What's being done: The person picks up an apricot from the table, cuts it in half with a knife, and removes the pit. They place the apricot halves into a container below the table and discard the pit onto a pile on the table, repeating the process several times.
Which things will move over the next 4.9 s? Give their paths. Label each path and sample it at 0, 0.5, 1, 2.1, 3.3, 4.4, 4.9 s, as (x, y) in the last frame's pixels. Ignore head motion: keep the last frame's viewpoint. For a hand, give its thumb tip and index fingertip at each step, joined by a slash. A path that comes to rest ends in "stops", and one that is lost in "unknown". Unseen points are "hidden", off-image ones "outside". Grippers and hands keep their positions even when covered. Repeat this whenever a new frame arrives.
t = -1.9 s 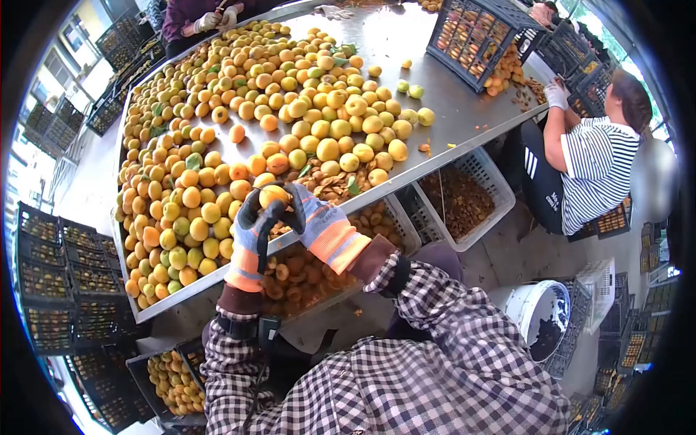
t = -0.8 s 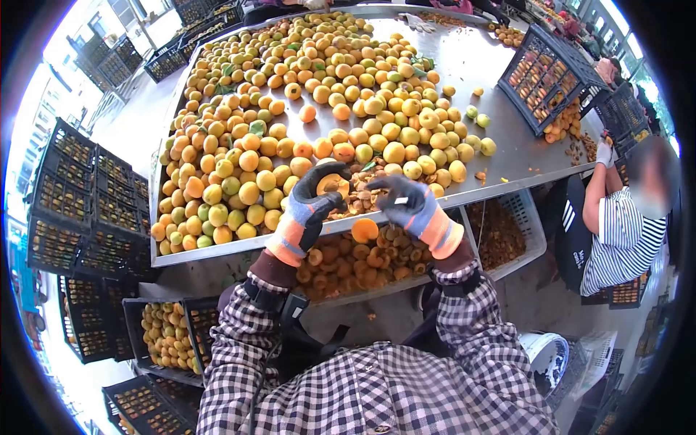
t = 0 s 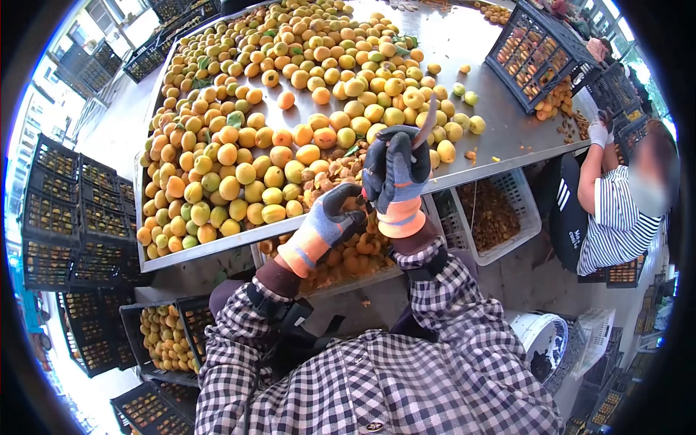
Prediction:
curved knife with red scoop end: (405, 154) (389, 148) (403, 140) (427, 147) (347, 178) (339, 184) hidden
yellow apricot: hidden hidden hidden hidden (306, 156) (317, 172) (324, 170)
left hand: (363, 218)/(364, 191) (354, 204)/(354, 180) (330, 175)/(314, 151) (315, 168)/(319, 159) (304, 157)/(318, 144) (310, 165)/(329, 158) (326, 179)/(349, 169)
right hand: (397, 137)/(385, 135) (395, 119)/(385, 128) (420, 112)/(406, 113) (436, 121)/(422, 122) (337, 194)/(336, 180) (328, 201)/(330, 181) (331, 198)/(330, 184)

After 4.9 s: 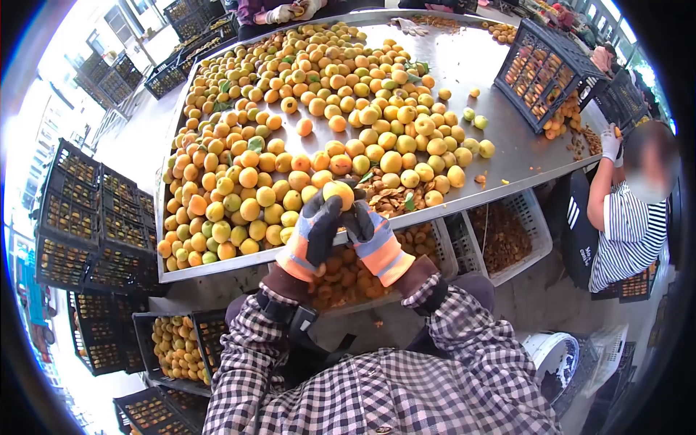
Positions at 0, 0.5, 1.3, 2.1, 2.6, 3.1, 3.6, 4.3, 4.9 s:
curved knife with red scoop end: hidden hidden hidden hidden hidden (372, 221) (428, 178) (403, 181) (404, 187)
yellow apricot: (338, 196) (339, 197) (334, 198) (341, 199) (343, 206) (325, 199) (360, 221) (360, 225) (366, 230)
left hand: (340, 204)/(361, 195) (330, 196)/(353, 191) (338, 199)/(354, 208) (346, 203)/(344, 198) (346, 214)/(342, 191) (327, 205)/(330, 175) (372, 232)/(372, 204) (375, 236)/(375, 213) (377, 243)/(377, 218)
right hand: (345, 222)/(344, 209) (345, 224)/(345, 209) (338, 222)/(340, 214) (349, 220)/(350, 184) (344, 223)/(342, 190) (364, 241)/(350, 211) (434, 156)/(415, 154) (399, 162)/(386, 157) (407, 159)/(395, 163)

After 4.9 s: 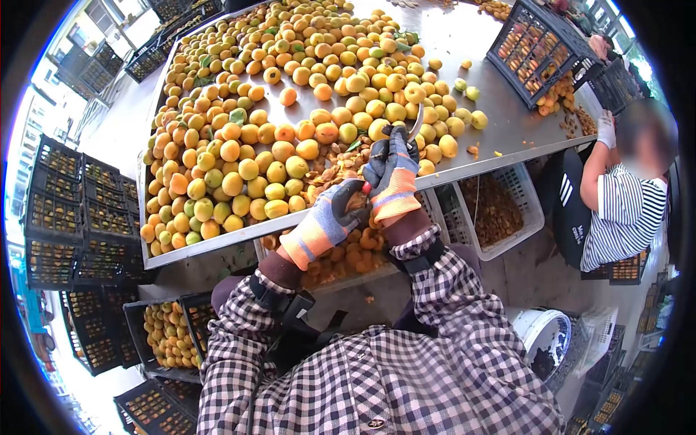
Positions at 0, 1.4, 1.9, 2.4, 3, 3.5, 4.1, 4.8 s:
curved knife with red scoop end: (396, 154) (417, 148) (398, 146) (406, 146) (403, 148) (409, 147) (447, 151) (471, 163)
yellow apricot: (356, 200) (355, 195) (360, 199) (366, 209) (333, 192) (333, 139) (334, 135) hidden
left hand: (368, 213)/(367, 187) (370, 207)/(368, 177) (368, 215)/(370, 182) (369, 222)/(368, 205) (335, 177)/(346, 172) (321, 150)/(320, 134) (338, 145)/(331, 129) (376, 247)/(381, 220)
right hand: (399, 124)/(386, 129) (413, 124)/(400, 120) (392, 120)/(381, 124) (405, 116)/(393, 120) (391, 127)/(385, 131) (392, 130)/(391, 130) (436, 127)/(430, 127) (467, 137)/(459, 137)

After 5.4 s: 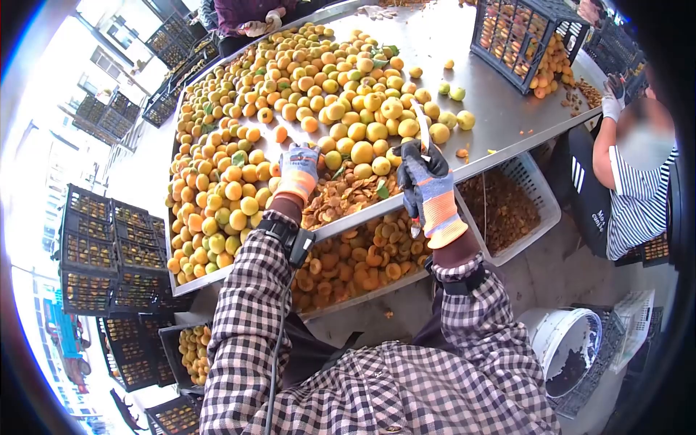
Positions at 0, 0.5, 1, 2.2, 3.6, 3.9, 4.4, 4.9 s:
curved knife with red scoop end: (422, 165) (358, 189) (333, 211) (318, 214) (319, 216) hidden hidden hidden
orange apricot: (304, 173) (293, 186) (280, 194) (280, 203) (289, 204) (297, 202) (297, 202) (289, 203)
left hand: (311, 165)/(314, 150) (289, 196)/(293, 172) (274, 198)/(290, 180) (269, 205)/(294, 184) (295, 210)/(298, 186) (284, 197)/(317, 200) (279, 195)/(314, 205) (275, 197)/(304, 197)
right hand: (401, 150)/(398, 149) (341, 199)/(341, 189) (333, 229)/(327, 213) (316, 234)/(315, 220) (314, 231)/(318, 217) (313, 230)/(318, 215) (311, 227)/(315, 210) (307, 227)/(311, 210)

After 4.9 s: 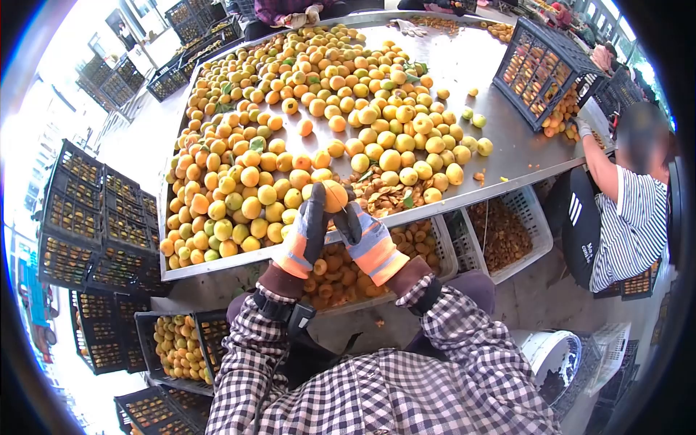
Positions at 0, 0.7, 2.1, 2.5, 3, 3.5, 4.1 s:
curved knife with red scoop end: hidden hidden hidden (368, 206) (391, 211) (371, 258) (404, 276)
orange apricot: (332, 197) (335, 195) (347, 203) (351, 210) (344, 214) (317, 242) (327, 302)
left hand: (321, 189)/(343, 194) (315, 185)/(343, 191) (351, 209)/(354, 197) (345, 220)/(354, 200) (343, 220)/(355, 193) (315, 249)/(331, 220) (329, 315)/(339, 279)
right hand: (336, 225)/(342, 209) (347, 226)/(360, 191) (348, 227)/(351, 199) (358, 223)/(361, 196) (377, 222)/(378, 203) (362, 264)/(369, 265) (395, 264)/(386, 258)

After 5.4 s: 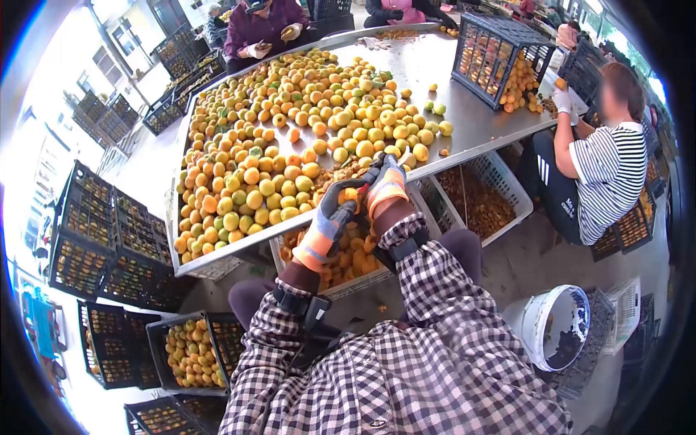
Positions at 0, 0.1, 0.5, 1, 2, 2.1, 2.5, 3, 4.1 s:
curved knife with red scoop end: (383, 174) (381, 169) (371, 155) (368, 150) (403, 142) (416, 152) (434, 159) (435, 161) (429, 163)
orange apricot: (348, 197) (346, 190) (339, 169) (337, 162) (332, 171) (342, 181) hidden hidden hidden
left hand: (354, 207)/(360, 186) (351, 201)/(357, 180) (343, 172)/(347, 158) (340, 162)/(346, 152) (331, 160)/(342, 161) (341, 179)/(350, 174) (338, 238)/(340, 232) (356, 225)/(363, 226) (315, 150)/(310, 138)
right hand: (390, 151)/(382, 157) (388, 146)/(379, 151) (377, 136)/(371, 142) (369, 131)/(363, 134) (405, 117)/(399, 120) (417, 126)/(409, 128) (442, 135)/(433, 137) (440, 138)/(433, 140) (431, 140)/(423, 143)

